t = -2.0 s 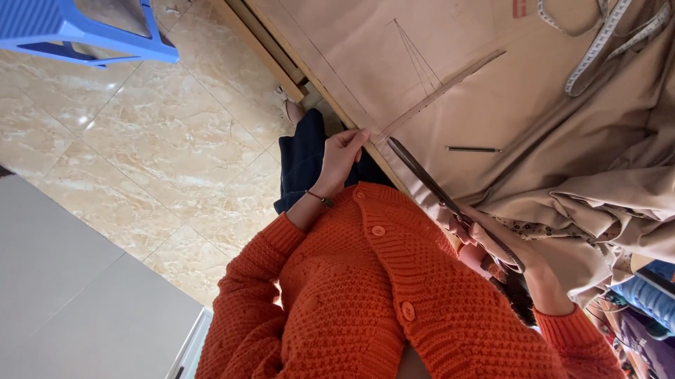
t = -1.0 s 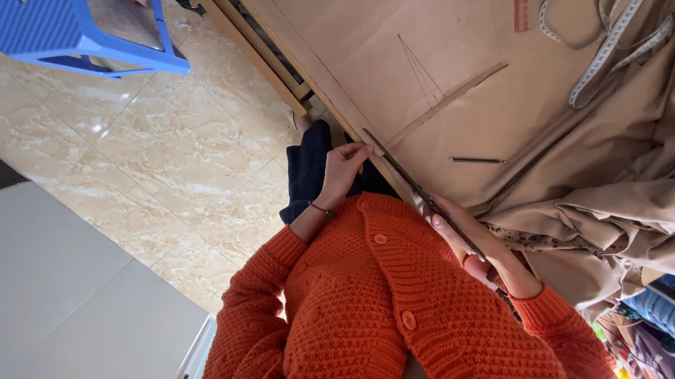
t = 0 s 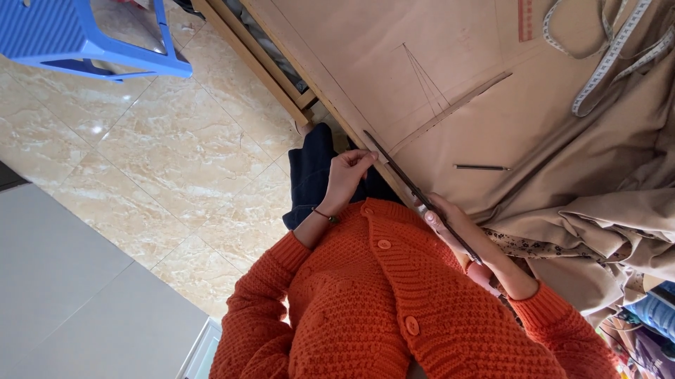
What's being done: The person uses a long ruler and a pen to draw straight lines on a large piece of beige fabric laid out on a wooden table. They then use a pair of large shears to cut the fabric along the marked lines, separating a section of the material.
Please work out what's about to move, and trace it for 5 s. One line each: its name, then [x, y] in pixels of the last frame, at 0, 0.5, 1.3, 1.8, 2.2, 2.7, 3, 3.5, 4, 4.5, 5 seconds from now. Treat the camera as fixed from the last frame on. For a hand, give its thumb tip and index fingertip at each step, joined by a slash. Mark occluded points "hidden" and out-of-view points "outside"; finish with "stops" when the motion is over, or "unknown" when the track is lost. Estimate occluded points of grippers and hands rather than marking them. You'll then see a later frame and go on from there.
large dark metal shears: [424, 199] [424, 201] [424, 201] [426, 198] [426, 198] [424, 196] [419, 192] [412, 188] [396, 168] [387, 157] [379, 146]
left hand: [376, 153]/[379, 158] [275, 106]/[282, 86] [365, 155]/[365, 144] [367, 147]/[364, 141] [370, 151]/[367, 145] [370, 144]/[371, 143] [368, 147]/[370, 147] stops
right hand: [428, 209]/[416, 199] [432, 209]/[421, 202] [428, 209]/[417, 202] [428, 206]/[414, 203] [431, 205]/[420, 191] [428, 207]/[411, 197] [423, 200]/[404, 189] [413, 193]/[403, 183] [396, 173]/[387, 169] [385, 161]/[383, 166] [376, 149]/[375, 150]

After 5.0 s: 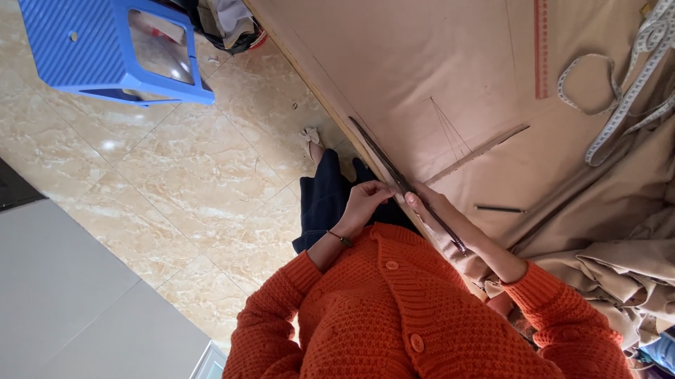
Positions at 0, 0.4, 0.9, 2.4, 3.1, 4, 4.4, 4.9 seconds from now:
large dark metal shears: [406, 187] [392, 172] [381, 153] [360, 124] [332, 87] [309, 61] [290, 38] [310, 59]
thin beige fabric strip: [398, 196] [393, 196] [384, 192] [329, 114] [323, 113] [322, 112] [320, 113] [236, 8]
left hand: [396, 190]/[396, 191] [393, 189]/[391, 193] [386, 189]/[381, 195] [332, 119]/[328, 121] [327, 119]/[321, 123] [320, 125]/[316, 129] [318, 127]/[314, 130] outside
right hand: [405, 191]/[401, 191] [389, 174]/[386, 181] [381, 155]/[383, 170] [356, 130]/[360, 137] [325, 88]/[337, 109] [306, 63]/[317, 87] [286, 36]/[300, 63] [299, 60]/[313, 76]

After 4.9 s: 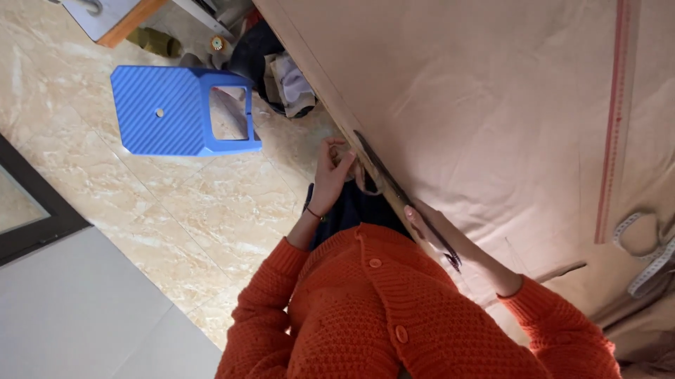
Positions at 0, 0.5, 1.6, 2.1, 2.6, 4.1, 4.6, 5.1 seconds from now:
large dark metal shears: [407, 202] [399, 190] [395, 189] [395, 191] [379, 168] [358, 135] [354, 130] [348, 121]
thin beige fabric strip: [361, 177] [354, 156] [354, 154] [352, 153] [349, 150] [305, 88] stops
left hand: [345, 149]/[340, 142] [345, 139]/[345, 134] [343, 132]/[350, 138] [344, 133]/[349, 139] [342, 131]/[349, 137] [307, 70]/[307, 76] stops
right hand: [403, 211]/[404, 209] [397, 192]/[398, 204] [388, 198]/[385, 205] [393, 198]/[392, 204] [377, 171]/[376, 177] [355, 136]/[357, 156] [349, 131]/[353, 147] [342, 125]/[348, 144]

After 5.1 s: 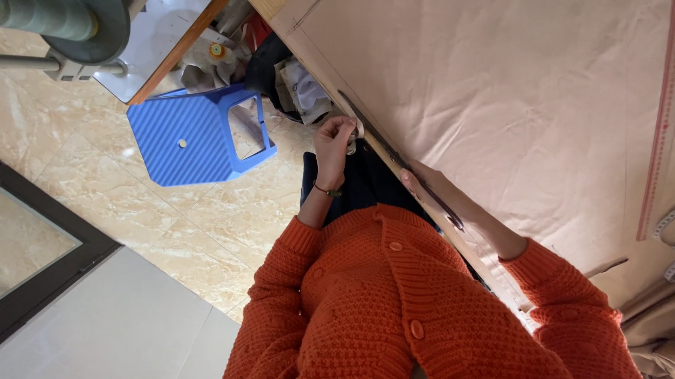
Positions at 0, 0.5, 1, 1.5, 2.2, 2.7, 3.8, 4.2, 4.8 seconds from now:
large dark metal shears: [402, 162] [391, 151] [376, 133] [378, 134] [367, 118] [367, 120] [348, 100] [353, 100] [346, 97]
thin beige fabric strip: [358, 132] [356, 131] [355, 133] [313, 73] [310, 68] [297, 52] stops
left hand: [353, 118]/[358, 122] [352, 120]/[357, 124] [351, 122]/[355, 125] [293, 56]/[286, 61] [290, 52]/[291, 53] [276, 37]/[275, 41] [277, 39]/[280, 36] stops
right hand: [399, 169]/[401, 181] [387, 154]/[394, 176] [371, 129]/[382, 153] [369, 136]/[381, 154] [357, 127]/[371, 143] [360, 127]/[371, 143] [333, 107]/[352, 128] [341, 107]/[358, 123] [336, 108]/[359, 123]

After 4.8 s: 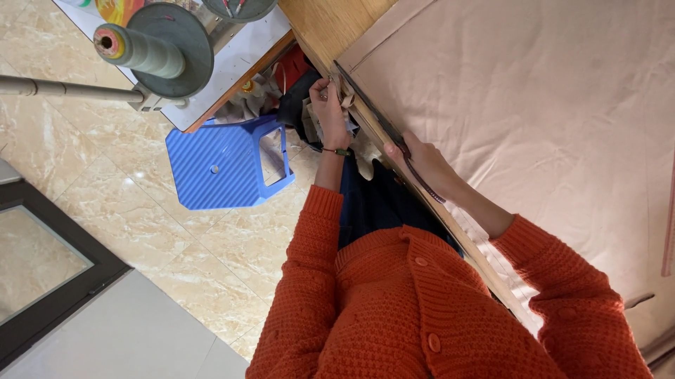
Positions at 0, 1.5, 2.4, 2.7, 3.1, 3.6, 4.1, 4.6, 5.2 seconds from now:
large dark metal shears: [392, 135] [502, 285] outside outside outside outside outside outside outside
left hand: [331, 85]/[331, 84] [502, 229]/[510, 194] [619, 321]/[644, 309] [642, 312]/[645, 315] [663, 318]/[659, 319] [673, 317]/[666, 317] [669, 318]/[667, 319] [653, 319]/[654, 318] [648, 318]/[651, 317]
right hand: [385, 144]/[401, 157] [492, 309]/[495, 290] outside outside outside outside outside outside outside

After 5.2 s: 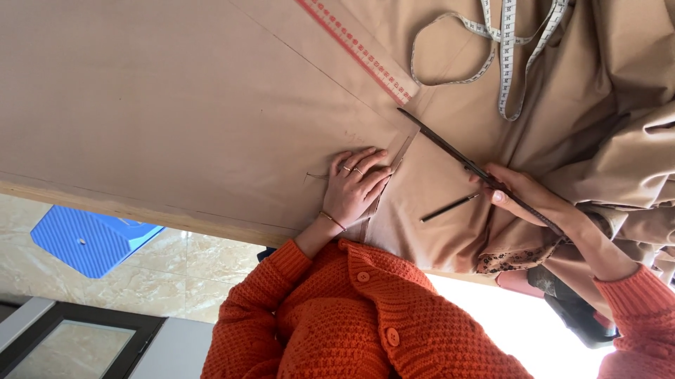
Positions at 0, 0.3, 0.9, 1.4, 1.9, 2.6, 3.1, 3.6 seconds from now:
large dark metal shears: [481, 174] [478, 172] [463, 162] [450, 152] [439, 141] [411, 116] [390, 101] [362, 82]
right hand: [494, 192]/[470, 183] [486, 189]/[473, 183] [466, 175]/[461, 175] [452, 164]/[461, 174] [439, 151]/[455, 160] [406, 126]/[416, 128] [381, 108]/[387, 104] [359, 96]/[360, 82]

